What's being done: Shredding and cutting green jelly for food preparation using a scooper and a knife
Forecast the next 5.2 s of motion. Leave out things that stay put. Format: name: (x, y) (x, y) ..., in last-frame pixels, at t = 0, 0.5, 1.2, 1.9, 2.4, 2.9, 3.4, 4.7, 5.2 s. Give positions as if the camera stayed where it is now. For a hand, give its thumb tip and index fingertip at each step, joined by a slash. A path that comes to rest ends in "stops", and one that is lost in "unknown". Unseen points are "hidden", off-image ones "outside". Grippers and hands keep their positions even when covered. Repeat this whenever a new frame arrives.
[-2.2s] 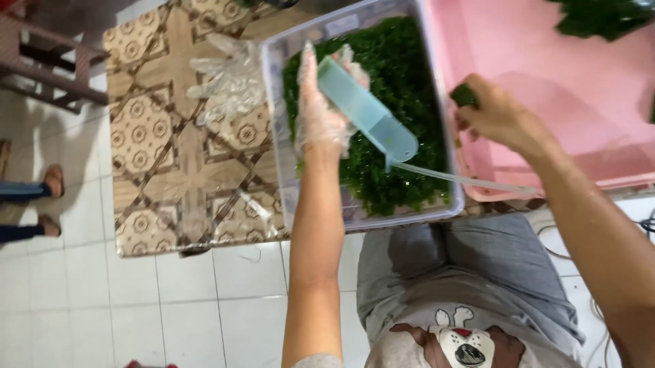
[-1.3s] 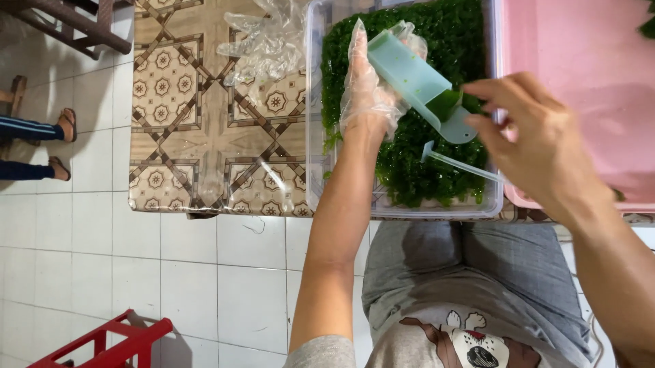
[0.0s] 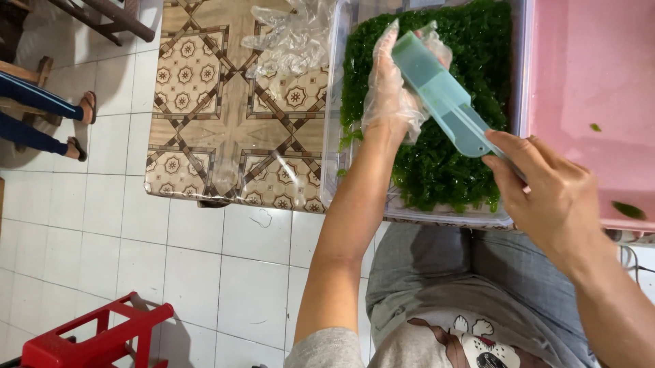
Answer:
light blue plastic jelly scooper: (440, 94) (444, 103) (447, 99) (451, 93) (454, 102) (465, 114) (467, 111) (451, 106) (446, 108)
translucent plastic plunger stick: (481, 138) (487, 144) (489, 142) (489, 135) (488, 147) (492, 148) (501, 141) (487, 148) (485, 157)
left hand: (397, 34)/(395, 21) (411, 34)/(430, 36) (406, 41)/(429, 41) (402, 39)/(425, 40) (409, 42)/(422, 40) (419, 45)/(432, 48) (415, 46)/(425, 50) (397, 41)/(405, 50) (393, 40)/(402, 52)
right hand: (498, 155)/(496, 134) (474, 141)/(484, 121) (464, 133)/(481, 112) (465, 117)/(485, 104) (502, 125)/(484, 113) (558, 106)/(525, 144) (553, 107)/(542, 116) (480, 147)/(489, 126) (492, 170)/(500, 156)

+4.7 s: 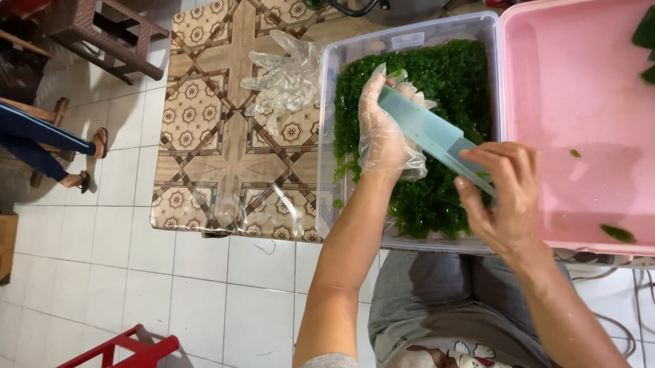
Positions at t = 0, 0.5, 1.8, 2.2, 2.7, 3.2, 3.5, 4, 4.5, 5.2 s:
light blue plastic jelly scooper: (432, 134) (429, 136) (437, 140) (434, 138) (431, 134) (436, 133) (440, 135) (388, 99) (421, 132) (419, 139)
translucent plastic plunger stick: (469, 172) (468, 180) (471, 173) (476, 172) (473, 164) (481, 167) (465, 162) (454, 177) (496, 142) (479, 139)
green jelly chunk: hidden hidden hidden hidden hidden hidden hidden (371, 48) (437, 127) (443, 142)
left hand: (378, 78)/(386, 85) (375, 78)/(384, 87) (393, 83)/(405, 84) (394, 86)/(407, 89) (389, 90)/(390, 69) (395, 84)/(407, 89) (395, 84)/(406, 91) (398, 81)/(388, 52) (420, 155)/(429, 114) (418, 163)/(425, 126)
right hand: (461, 171)/(467, 152) (475, 192)/(480, 179) (486, 148)/(485, 127) (457, 156)/(462, 154) (453, 148)/(459, 146) (452, 154)/(467, 137) (451, 141)/(462, 139) (495, 203)/(473, 176) (517, 158)/(520, 145) (498, 148)/(499, 138)

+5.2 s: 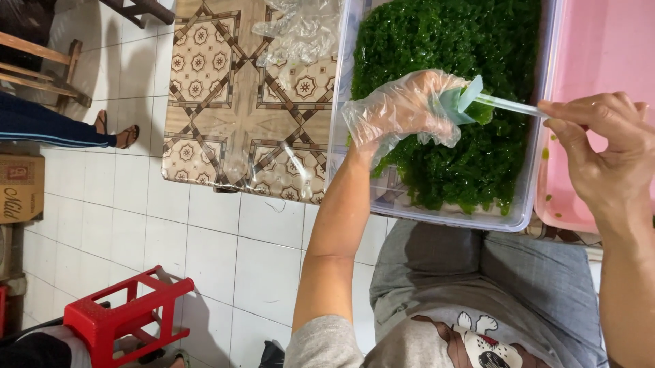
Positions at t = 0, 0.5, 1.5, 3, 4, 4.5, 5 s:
light blue plastic jelly scooper: (450, 105) (449, 107) (451, 111) (450, 114) (450, 97) (441, 88) (443, 78)
translucent plastic plunger stick: (522, 108) (516, 109) (519, 116) (521, 135) (524, 159) (533, 206) (533, 206)
green jelly chunk: (478, 110) (469, 113) (469, 117) (458, 115) hidden hidden hidden
left hand: (445, 133)/(459, 89) (442, 137)/(450, 118) (442, 139)/(465, 115) (443, 147)/(466, 124) (470, 117)/(477, 92) (473, 88)/(481, 63) (473, 78)/(479, 51)
right hand: (544, 120)/(548, 108) (550, 101)/(544, 116) (569, 104)/(559, 126) (572, 122)/(560, 138) (580, 164)/(545, 156) (620, 135)/(619, 109) outside

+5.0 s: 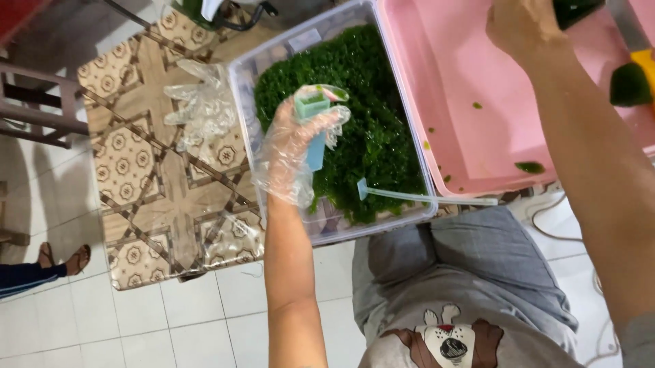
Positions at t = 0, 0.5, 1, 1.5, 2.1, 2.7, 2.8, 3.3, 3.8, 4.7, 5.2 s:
yellow-handled knife: (640, 49) (640, 49) (640, 49) (640, 53) (640, 58) (651, 33) (599, 36) (481, 21) (481, 28) (516, 40) (523, 36)
rectangular green jelly piece: hidden (485, 25) (465, 55) stops
oblong green jelly piece: hidden hidden hidden (506, 34) (506, 34) (506, 34) (506, 34) (496, 54) (488, 71) (494, 66) (494, 66)
right hand: (501, 12)/(504, 18) (455, 22)/(458, 19) unknown

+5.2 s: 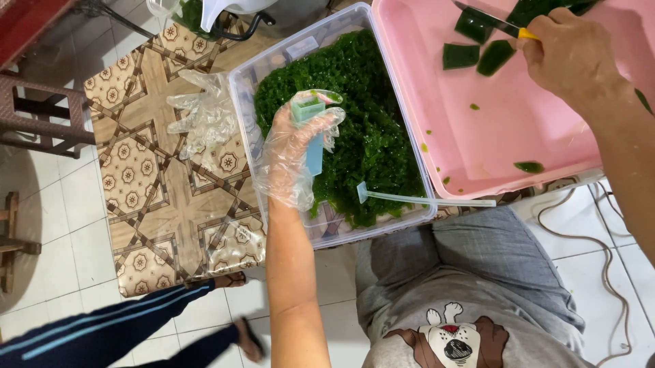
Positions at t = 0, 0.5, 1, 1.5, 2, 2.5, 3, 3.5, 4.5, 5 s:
light blue plastic jelly scooper: (311, 134) (311, 136) (310, 136) (310, 136) (307, 136) (305, 141) (295, 126) (305, 132) (310, 134) (314, 132)
yellow-handled knife: (519, 33) (527, 34) (522, 60) (547, 60) (524, 92) stops
thick green jelly block: (474, 25) (474, 25) (490, 37) (506, 43) hidden hidden hidden hidden (492, 67) (482, 92)
left hand: (329, 120)/(325, 100) (330, 120)/(326, 100) (331, 121)/(324, 98) (330, 119)/(325, 99) (327, 120)/(321, 98) (324, 121)/(318, 103) (272, 83)/(273, 64) (277, 91)/(286, 71) stops
right hand: (529, 32)/(540, 35) (531, 36)/(547, 39) (539, 65)/(550, 69) (571, 47)/(587, 46) (505, 48)/(503, 37) (493, 64)/(502, 56) (495, 64)/(503, 49) (501, 63)/(502, 48) (496, 81)/(504, 61) (489, 75)/(486, 68)

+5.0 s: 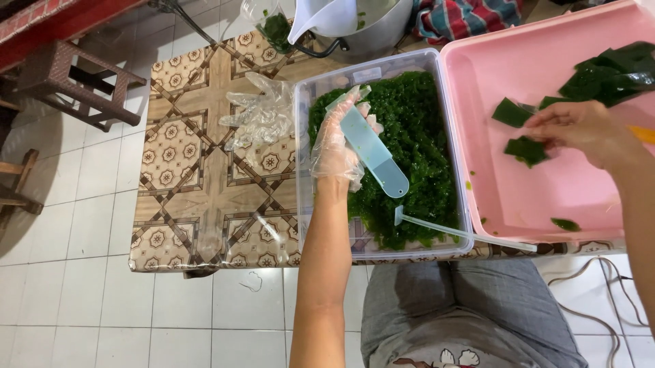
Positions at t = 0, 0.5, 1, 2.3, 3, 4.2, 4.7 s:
light blue plastic jelly scooper: (368, 146) (371, 147) (372, 147) (377, 136) (363, 140) (398, 151) (402, 147)
translucent plastic plunger stick: (466, 234) (466, 234) (466, 234) (466, 234) (468, 176) (425, 185) (432, 185)
thick green jelly block: (526, 148) (535, 139) (546, 128) stops
oblong green jelly piece: (531, 160) (501, 149) hidden hidden hidden hidden hidden
left hand: (348, 103)/(356, 90) (349, 103)/(359, 87) (348, 100)/(356, 89) (323, 109)/(324, 101) (308, 106)/(334, 105) (356, 109)/(370, 109) (358, 111)/(373, 108)
right hand: (535, 135)/(532, 129) (493, 148)/(493, 137) (506, 154)/(501, 145) (453, 179)/(456, 166) (522, 202)/(517, 199) (418, 187)/(424, 176) (423, 176)/(428, 174)

